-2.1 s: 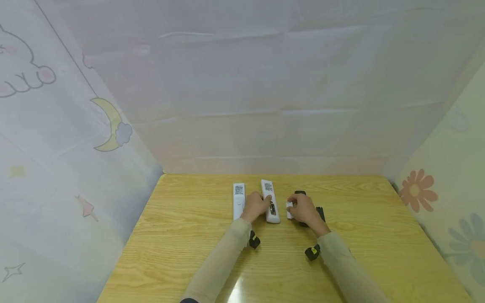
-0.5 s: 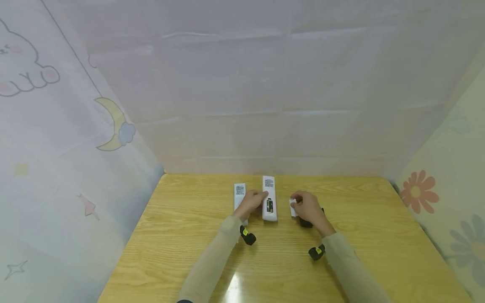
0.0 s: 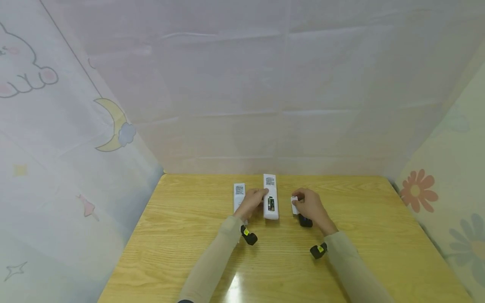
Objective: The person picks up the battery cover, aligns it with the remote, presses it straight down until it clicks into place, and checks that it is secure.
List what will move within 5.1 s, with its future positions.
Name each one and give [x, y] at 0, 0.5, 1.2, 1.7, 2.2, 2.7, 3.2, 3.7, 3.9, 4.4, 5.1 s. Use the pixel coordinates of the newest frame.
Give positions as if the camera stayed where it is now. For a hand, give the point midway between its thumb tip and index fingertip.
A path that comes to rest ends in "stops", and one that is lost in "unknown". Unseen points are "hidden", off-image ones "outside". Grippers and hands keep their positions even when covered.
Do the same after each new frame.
white battery cover: [295, 205] [294, 202] [292, 199] [291, 195] [290, 193] [288, 194] [286, 195] [283, 195] [282, 196] [280, 198] [279, 199]
right hand: [299, 199] [298, 196] [296, 192] [295, 188] [295, 186] [294, 186] [293, 186] [290, 187] [289, 188] [286, 190] [285, 191]

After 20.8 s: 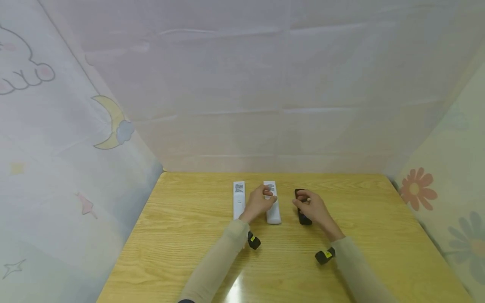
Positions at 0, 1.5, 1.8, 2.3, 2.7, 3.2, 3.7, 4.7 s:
left hand: [279, 193] [296, 200] [299, 202] [306, 207] [308, 207] [311, 211] stops
right hand: [301, 197] [321, 199] [325, 199] [327, 201] [327, 203] [325, 205] [325, 209] [326, 210]

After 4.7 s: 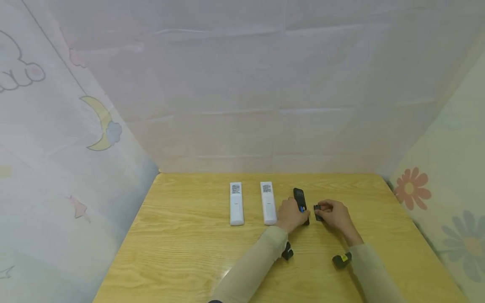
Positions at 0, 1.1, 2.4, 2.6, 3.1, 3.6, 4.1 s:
black remote control: [302, 206] [303, 206] [297, 197] stops
black battery cover: [318, 213] [319, 213] [320, 211] [322, 210] [324, 203] [322, 199] [320, 197]
left hand: [308, 210] [306, 206] [302, 197] stops
right hand: [323, 210] [324, 210] [326, 206] [328, 202] [332, 196] [330, 193] [328, 190]

